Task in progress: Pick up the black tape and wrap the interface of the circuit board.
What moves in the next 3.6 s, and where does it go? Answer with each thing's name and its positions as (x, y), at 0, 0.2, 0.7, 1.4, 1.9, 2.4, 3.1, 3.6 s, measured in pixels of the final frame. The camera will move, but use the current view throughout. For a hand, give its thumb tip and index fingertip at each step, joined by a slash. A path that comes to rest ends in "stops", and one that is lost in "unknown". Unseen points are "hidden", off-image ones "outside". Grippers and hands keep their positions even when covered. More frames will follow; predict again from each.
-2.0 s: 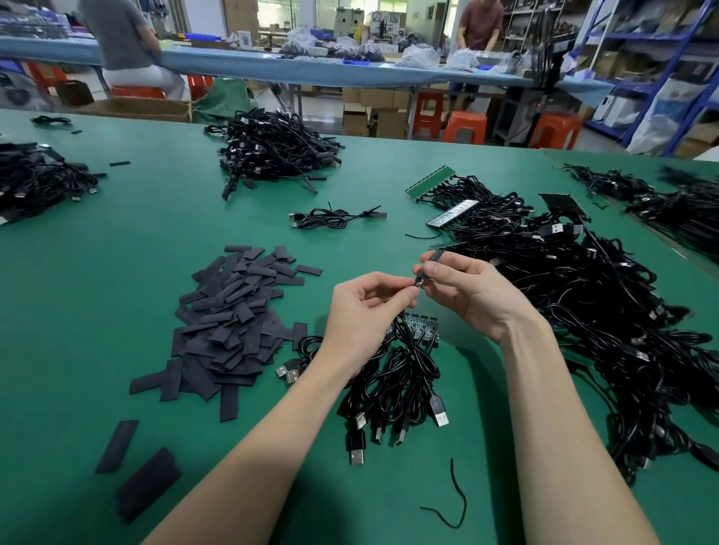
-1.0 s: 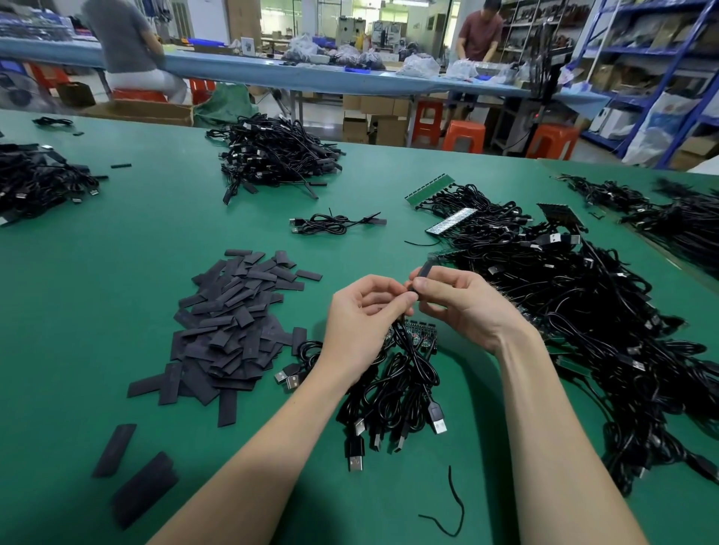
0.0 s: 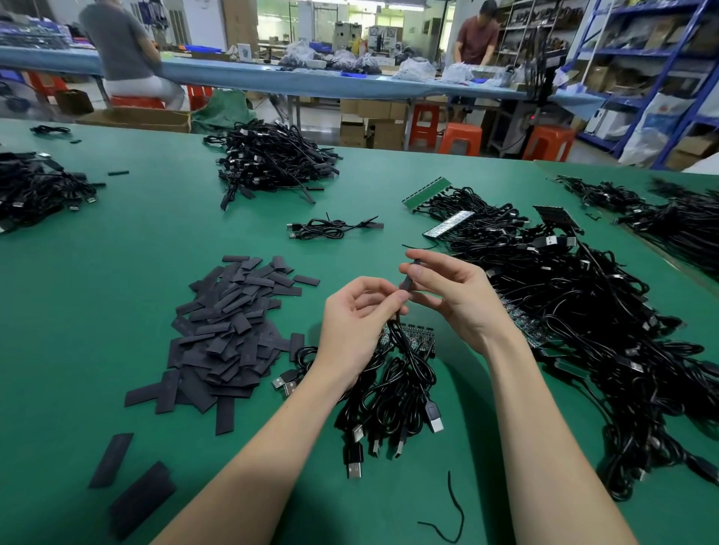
flat black sleeve: (410, 278) (405, 273) (404, 264) (382, 229) (365, 225) stops
black USB cable with small circuit board: (412, 362) (413, 360) (419, 342) (351, 229) (326, 227) stops
black USB cable with small circuit board: hidden hidden hidden (412, 387) (412, 387) (412, 387) (400, 373) (409, 381)
left hand: (406, 297)/(397, 292) (403, 294)/(394, 290) (402, 277)/(396, 278) (341, 240)/(341, 230) (352, 245)/(339, 237) (405, 289)/(397, 314) (374, 236)/(389, 292) (372, 234)/(400, 293)
right hand: (410, 271)/(404, 257) (410, 269)/(405, 241) (399, 305)/(395, 306) (399, 262)/(392, 269) (412, 290)/(416, 297) (409, 314)/(420, 311) (394, 299)/(390, 296) (407, 293)/(405, 287)

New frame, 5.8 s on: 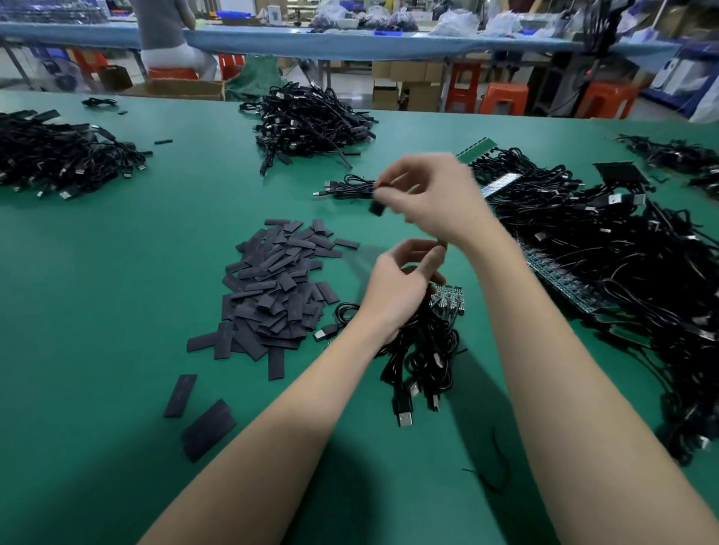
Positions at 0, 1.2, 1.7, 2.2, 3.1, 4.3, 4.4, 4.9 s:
flat black sleeve: (377, 206) (481, 213) (469, 239) (462, 237) (459, 238) (444, 237) (443, 237) (466, 217)
black USB cable with small circuit board: (433, 337) (435, 332) (432, 335) (432, 334) (434, 335) (433, 330) (433, 329) (435, 298)
left hand: (436, 254)/(441, 253) (440, 258)/(446, 252) (445, 268)/(452, 261) (442, 262)/(435, 265) (448, 268)/(439, 265) (439, 256)/(421, 251) (438, 256)/(422, 251) (457, 266)/(438, 249)
right hand: (376, 194)/(377, 190) (469, 222)/(469, 211) (468, 243)/(465, 229) (459, 241)/(454, 232) (454, 240)/(451, 236) (453, 225)/(445, 214) (451, 225)/(442, 214) (472, 206)/(470, 200)

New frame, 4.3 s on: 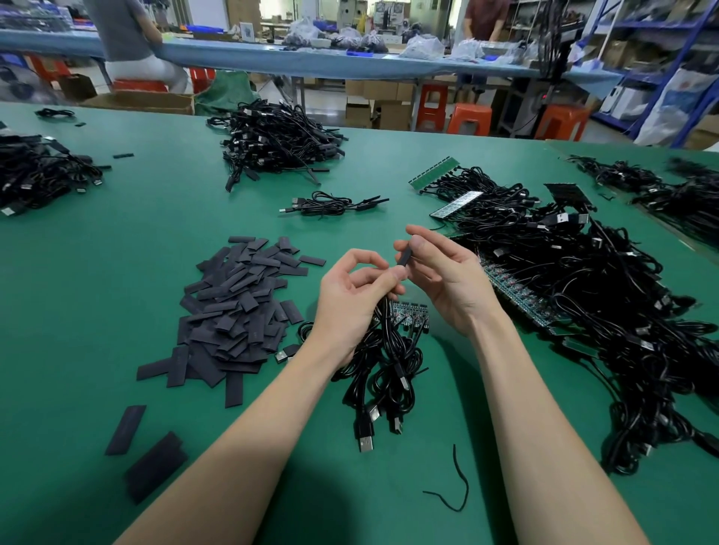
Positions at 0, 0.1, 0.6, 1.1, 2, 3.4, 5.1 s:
flat black sleeve: (406, 255) (405, 256) (427, 235) (419, 204) (369, 224) stops
black USB cable with small circuit board: (395, 348) (395, 348) (397, 316) (361, 212) (325, 210) stops
black USB cable with small circuit board: hidden hidden hidden (400, 371) (400, 371) (418, 357) hidden
circuit board strip with USB cables: (379, 357) (379, 357) (379, 357) (379, 357) (379, 357) (383, 342) (368, 357)
left hand: (401, 274)/(384, 269) (401, 274)/(385, 270) (419, 284)/(401, 267) (368, 226)/(359, 208) (379, 228)/(365, 232) (405, 228)/(415, 277) unknown
right hand: (413, 244)/(406, 233) (412, 244)/(403, 233) (432, 225)/(431, 219) (462, 217)/(443, 224) (409, 273)/(409, 279) (425, 271)/(433, 258) (290, 317)/(286, 290)

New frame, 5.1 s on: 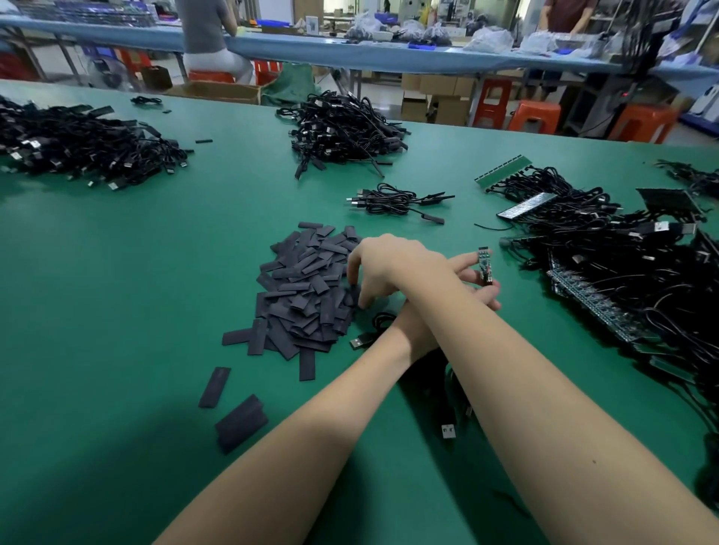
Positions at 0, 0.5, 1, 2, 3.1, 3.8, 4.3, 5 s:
flat black sleeve: hidden (438, 208) (498, 250) (513, 235) (510, 247) (493, 236) (482, 243) (478, 243)
black USB cable with small circuit board: hidden (474, 357) (472, 355) (468, 354) (464, 350) (441, 316) (412, 314) (412, 310)
right hand: (357, 303)/(353, 277) (435, 199)/(428, 190) (496, 247)/(485, 240) (505, 239)/(504, 234) (506, 255)/(507, 242) (491, 232)/(495, 229) (479, 241)/(475, 238) (471, 243)/(468, 238)

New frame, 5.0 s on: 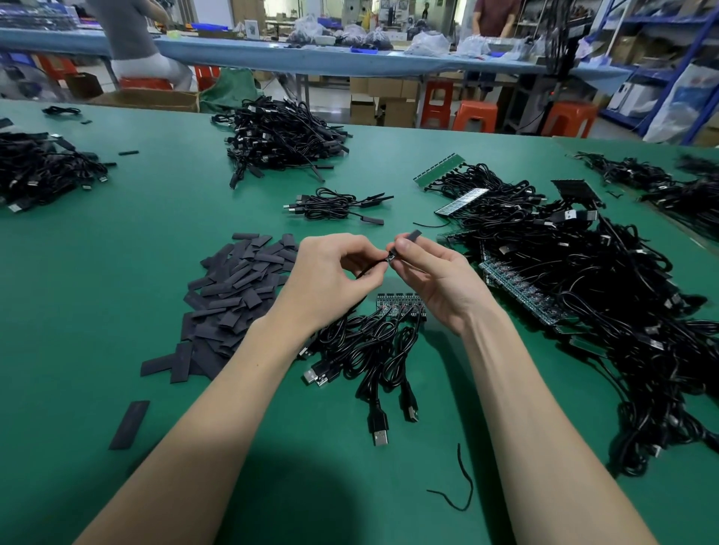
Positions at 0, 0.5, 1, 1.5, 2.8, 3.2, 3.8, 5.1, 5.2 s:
flat black sleeve: (404, 244) (401, 246) (398, 244) (399, 247) (388, 250) (401, 245) (370, 200) (372, 220) (372, 220)
black USB cable with small circuit board: (343, 318) (353, 307) (353, 306) (353, 307) (350, 306) (344, 316) (346, 204) (324, 212) (324, 212)
left hand: (379, 267)/(384, 261) (388, 267)/(382, 259) (387, 264)/(381, 256) (389, 264)/(382, 261) (381, 262)/(375, 260) (387, 286)/(374, 273) (345, 211)/(354, 206) (394, 268)/(377, 275) (396, 262)/(383, 270)
right hand: (398, 245)/(395, 240) (395, 251)/(388, 246) (397, 244)/(387, 239) (395, 249)/(389, 248) (395, 236)/(390, 224) (406, 234)/(408, 226) (430, 232)/(425, 234) (403, 280)/(403, 274) (399, 273)/(397, 266)

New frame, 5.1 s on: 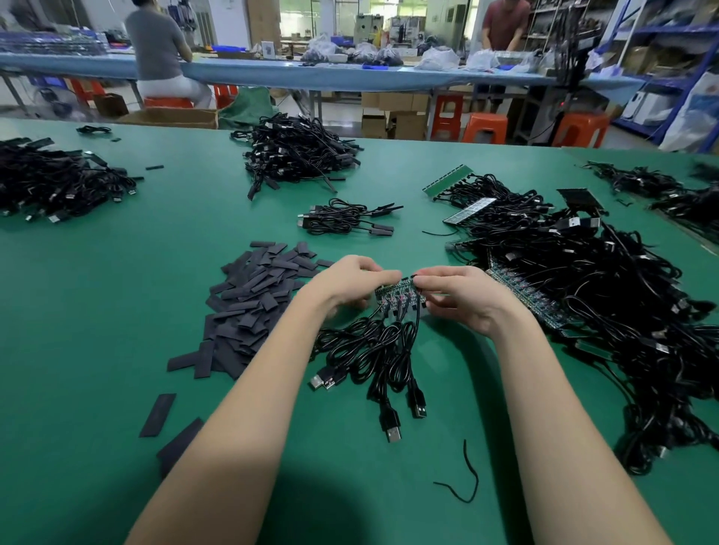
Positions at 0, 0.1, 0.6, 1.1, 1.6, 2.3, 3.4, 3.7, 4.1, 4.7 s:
flat black sleeve: hidden hidden hidden hidden hidden hidden (373, 228) (443, 247) (427, 251) (433, 243)
black USB cable with small circuit board: (401, 354) (400, 351) (399, 350) (401, 350) (404, 335) (409, 348) (401, 350) (402, 348) (399, 348) (394, 349)
circuit board strip with USB cables: (374, 339) (373, 334) (366, 331) (358, 332) (370, 352) stops
left hand: (403, 273)/(387, 281) (405, 267)/(393, 275) (402, 283)/(408, 274) (399, 279)/(407, 271) (408, 265)/(408, 259) (406, 288)/(408, 273) (402, 286)/(404, 275) (404, 284)/(407, 271) (404, 284)/(410, 270) (405, 285)/(414, 273)
right hand: (412, 285)/(411, 280) (407, 278)/(406, 271) (404, 276)/(397, 272) (404, 276)/(400, 269) (406, 262)/(412, 255) (356, 249)/(354, 235) (380, 219)/(367, 214) (454, 244)/(446, 236) (426, 260)/(419, 249) (431, 244)/(428, 242)

